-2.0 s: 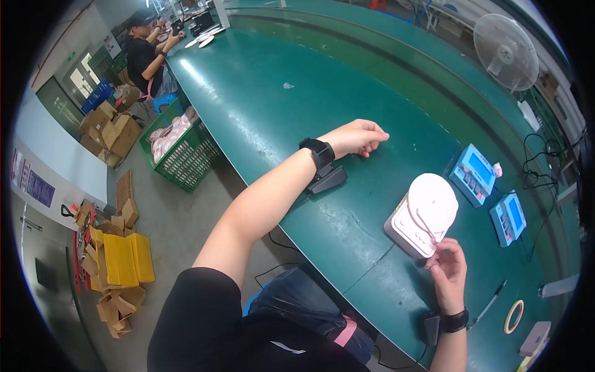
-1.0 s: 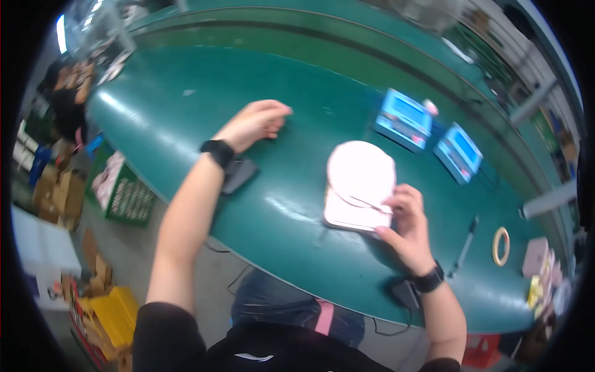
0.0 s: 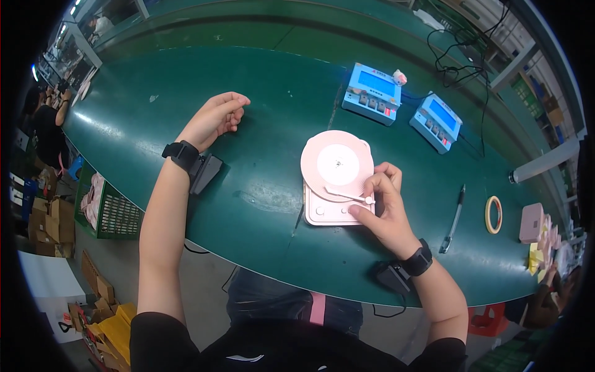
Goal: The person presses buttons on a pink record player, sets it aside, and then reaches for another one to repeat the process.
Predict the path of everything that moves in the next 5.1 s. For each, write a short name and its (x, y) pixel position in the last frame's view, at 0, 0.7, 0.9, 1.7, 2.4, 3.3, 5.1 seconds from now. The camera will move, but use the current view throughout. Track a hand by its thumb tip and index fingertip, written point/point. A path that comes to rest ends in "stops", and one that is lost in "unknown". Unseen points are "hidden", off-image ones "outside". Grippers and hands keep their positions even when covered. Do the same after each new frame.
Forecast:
left hand: (244, 97)/(247, 104) (245, 100)/(247, 104) (261, 96)/(259, 103) stops
right hand: (353, 211)/(367, 196) (349, 206)/(369, 187) (360, 207)/(377, 185) (368, 200)/(376, 182) (366, 201)/(370, 162) (360, 206)/(359, 177) (345, 237)/(334, 211)

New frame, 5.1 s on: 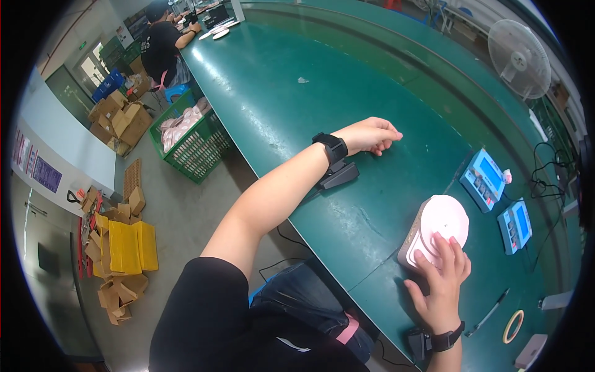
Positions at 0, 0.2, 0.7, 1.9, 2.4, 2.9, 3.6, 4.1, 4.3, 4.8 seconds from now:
pink record player: (434, 232) (435, 233) (435, 233) hidden (434, 233) (435, 233) (451, 229) (459, 289) (505, 332) hidden

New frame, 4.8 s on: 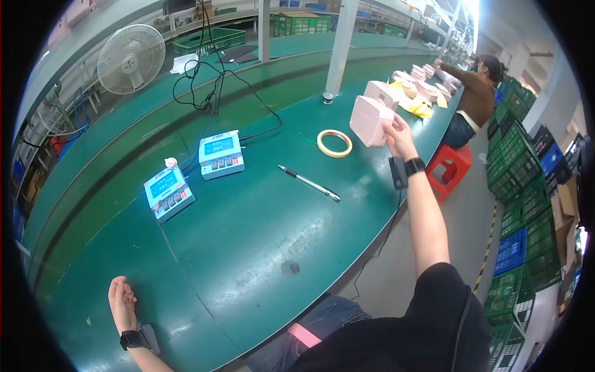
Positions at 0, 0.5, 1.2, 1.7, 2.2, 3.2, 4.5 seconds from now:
pink record player: (372, 121) (364, 109) (381, 103) (383, 98) stops
left hand: (117, 279)/(122, 279) (116, 282)/(121, 282) (115, 286)/(119, 285) (113, 286)/(117, 285) (120, 280)/(123, 279) (129, 267)/(135, 270) (129, 274)/(134, 277)
right hand: (384, 125)/(385, 108) (366, 116)/(386, 100) (377, 118)/(384, 114) (367, 118)/(379, 110) (376, 118)/(381, 113) (265, 326)/(247, 325) (249, 296)/(244, 305)

